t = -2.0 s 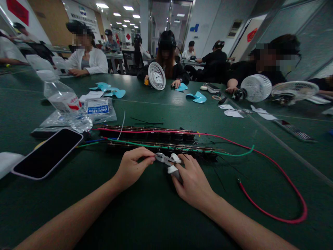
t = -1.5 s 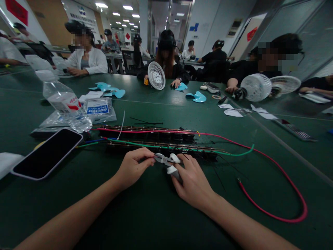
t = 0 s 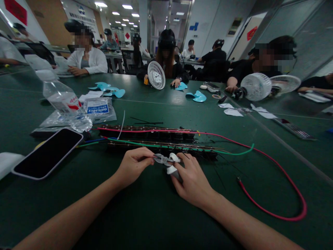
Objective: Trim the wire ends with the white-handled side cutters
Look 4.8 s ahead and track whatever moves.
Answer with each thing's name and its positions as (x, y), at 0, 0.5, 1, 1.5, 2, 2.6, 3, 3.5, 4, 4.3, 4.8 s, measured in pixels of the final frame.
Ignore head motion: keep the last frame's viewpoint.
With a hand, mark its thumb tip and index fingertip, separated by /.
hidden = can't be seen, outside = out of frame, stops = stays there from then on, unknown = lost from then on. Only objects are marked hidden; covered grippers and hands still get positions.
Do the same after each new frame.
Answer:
right hand: (175, 174)/(170, 165) (174, 172)/(171, 166) (175, 172)/(172, 163) (175, 173)/(172, 164) (175, 173)/(174, 170) (175, 173)/(173, 166) (175, 173)/(171, 162) (175, 172)/(171, 162) (174, 172)/(172, 164) (174, 172)/(173, 167) (174, 173)/(175, 172)

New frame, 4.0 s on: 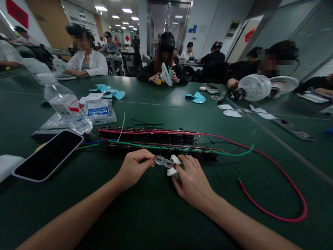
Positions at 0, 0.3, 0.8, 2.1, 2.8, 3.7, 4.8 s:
right hand: (175, 173)/(172, 166) (174, 173)/(173, 169) (175, 174)/(175, 173) (174, 174)/(171, 163) (174, 174)/(173, 168) (176, 174)/(176, 175) (175, 173)/(172, 166)

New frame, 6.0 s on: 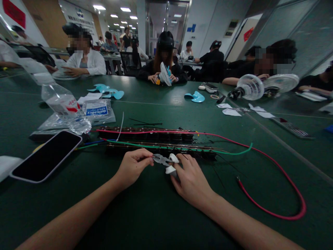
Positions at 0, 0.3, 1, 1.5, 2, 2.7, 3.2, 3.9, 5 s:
right hand: (174, 173)/(171, 164) (173, 172)/(171, 165) (173, 173)/(173, 170) (174, 174)/(174, 173) (174, 174)/(174, 173) (174, 173)/(171, 165) (174, 174)/(170, 165) (174, 173)/(170, 165) (173, 174)/(174, 173)

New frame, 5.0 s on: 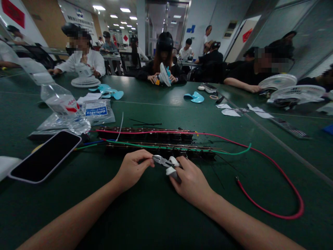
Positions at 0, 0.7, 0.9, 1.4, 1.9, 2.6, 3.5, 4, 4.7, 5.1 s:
right hand: (172, 174)/(173, 173) (173, 172)/(170, 165) (172, 173)/(170, 165) (172, 172)/(170, 165) (172, 172)/(171, 165) (172, 172)/(170, 166) (172, 172)/(170, 165) (172, 173)/(171, 167) stops

